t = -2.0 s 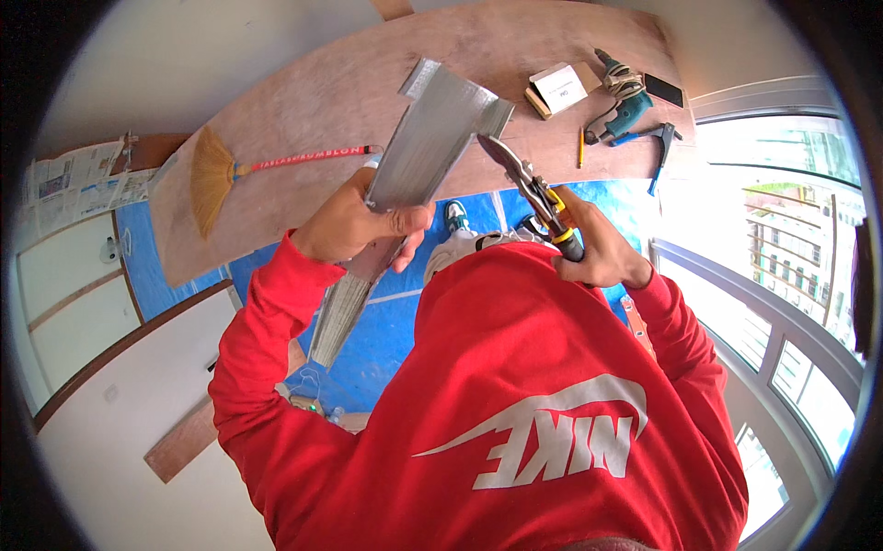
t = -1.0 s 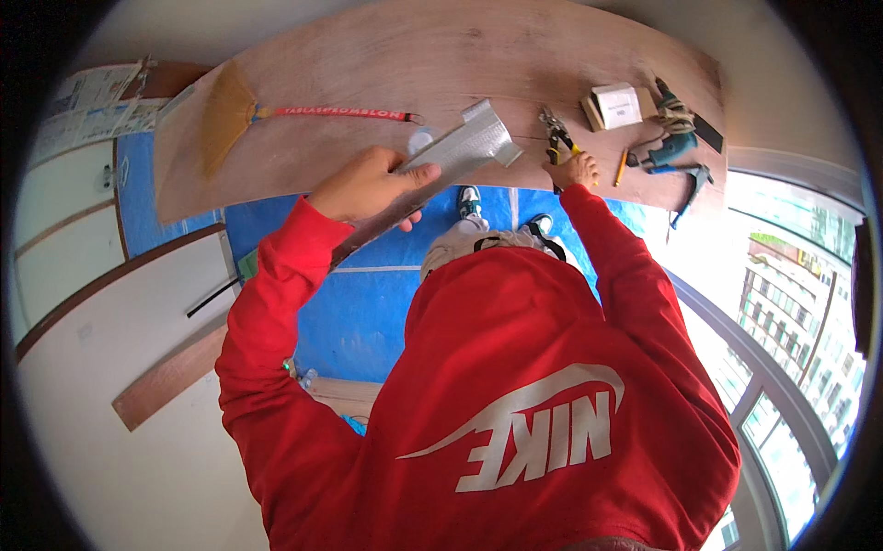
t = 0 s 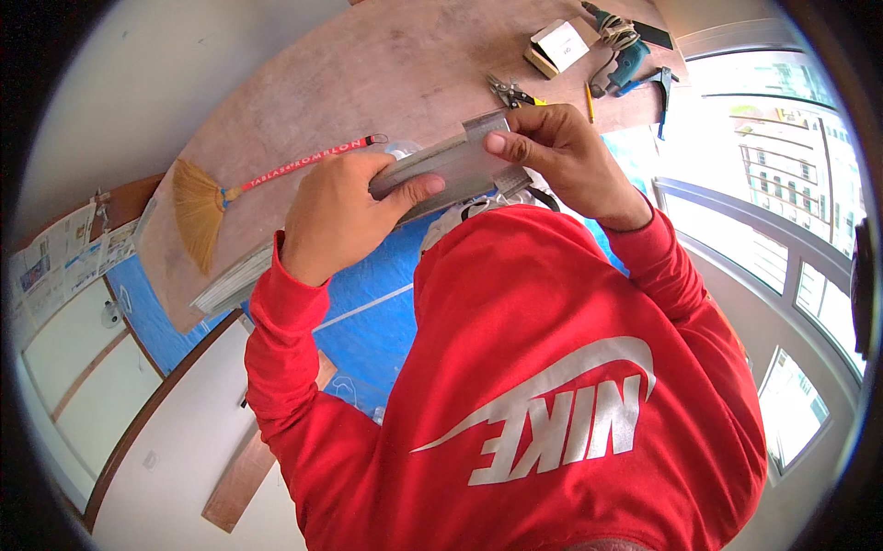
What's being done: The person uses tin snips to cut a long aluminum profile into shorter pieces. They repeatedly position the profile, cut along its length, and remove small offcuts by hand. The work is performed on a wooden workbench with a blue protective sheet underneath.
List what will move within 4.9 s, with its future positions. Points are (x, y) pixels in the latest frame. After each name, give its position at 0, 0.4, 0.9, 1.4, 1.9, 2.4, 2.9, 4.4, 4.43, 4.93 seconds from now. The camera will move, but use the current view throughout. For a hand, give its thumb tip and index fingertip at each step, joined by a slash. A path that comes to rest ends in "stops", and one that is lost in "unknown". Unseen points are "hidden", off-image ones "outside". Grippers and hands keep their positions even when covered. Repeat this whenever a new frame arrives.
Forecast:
long aluminum channel profile: (397, 182) (404, 200) (405, 232) (410, 228) (404, 214) (398, 228) (397, 223) (410, 196) (410, 197) (417, 210)
left hand: (445, 183)/(390, 195) (446, 198)/(398, 208) (448, 231)/(395, 240) (453, 232)/(406, 228) (440, 216)/(394, 226) (446, 240)/(402, 230) (445, 228)/(391, 237) (453, 207)/(400, 207) (454, 205)/(399, 207) (459, 229)/(417, 204)
right hand: (484, 141)/(489, 166) (477, 147)/(464, 167) (477, 180)/(458, 194) (471, 196)/(465, 211) (465, 187)/(479, 189) (464, 200)/(456, 220) (464, 198)/(477, 199) (477, 172)/(498, 169) (477, 172)/(498, 169) (513, 179)/(487, 192)

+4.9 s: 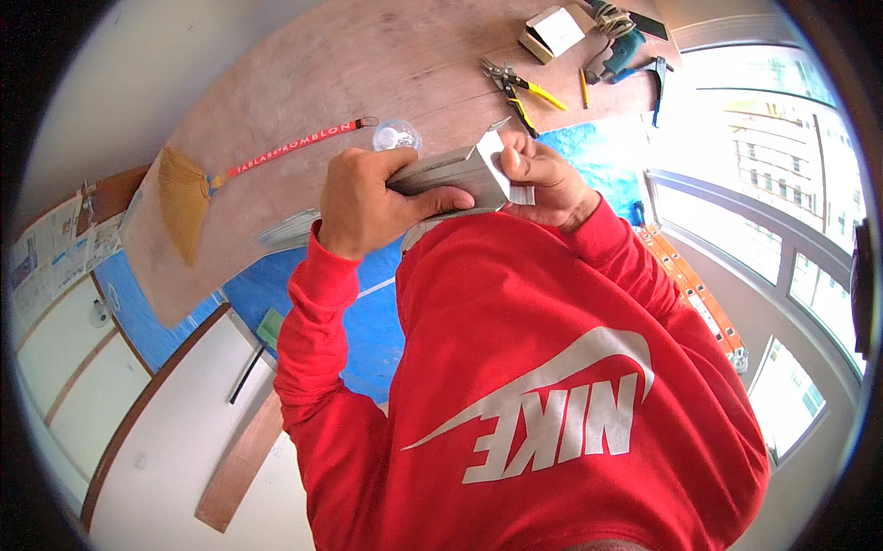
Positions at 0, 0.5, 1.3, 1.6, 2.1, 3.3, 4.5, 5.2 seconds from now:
long aluminum channel profile: (411, 180) (394, 148) (387, 78) (375, 79) (379, 113) (375, 134) (389, 131) (390, 149)
yellow and black tin snips: (515, 87) (515, 86) (536, 178) (526, 198) (526, 196) (518, 198) (526, 193) (537, 212)
left hand: (455, 203)/(409, 178) (442, 153)/(379, 159) (446, 89)/(352, 97) (447, 90)/(336, 104) (447, 127)/(340, 142) (441, 142)/(359, 151) (454, 148)/(370, 148) (460, 168)/(370, 162)
right hand: (515, 145)/(487, 159) (505, 90)/(533, 66) (572, 244)/(535, 171) (560, 287)/(524, 196) (551, 280)/(525, 180) (537, 269)/(507, 191) (536, 266)/(508, 223) (547, 275)/(520, 220)

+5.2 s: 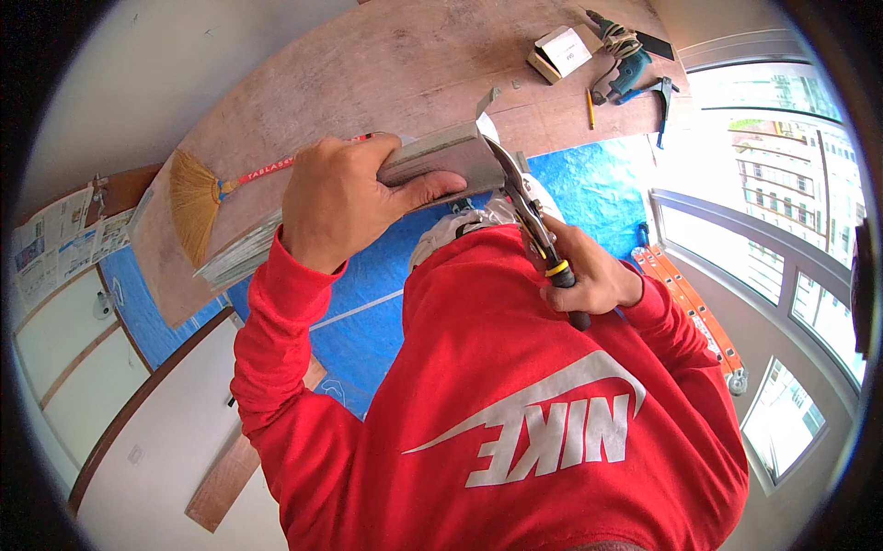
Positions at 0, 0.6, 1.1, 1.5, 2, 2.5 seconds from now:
long aluminum channel profile: (397, 167) (412, 163) (400, 169) (405, 160) (392, 137) (386, 137)
yellow and black tin snips: (537, 231) (526, 223) (517, 230) (514, 221) (505, 196) (497, 194)
left hand: (463, 187)/(378, 177) (469, 177)/(395, 175) (455, 190)/(383, 180) (461, 180)/(391, 167) (446, 153)/(376, 150) (438, 152)/(377, 154)
right hand: (545, 293)/(521, 238) (536, 285)/(520, 248) (526, 306)/(508, 213) (519, 287)/(502, 229) (510, 258)/(512, 220) (511, 263)/(496, 212)

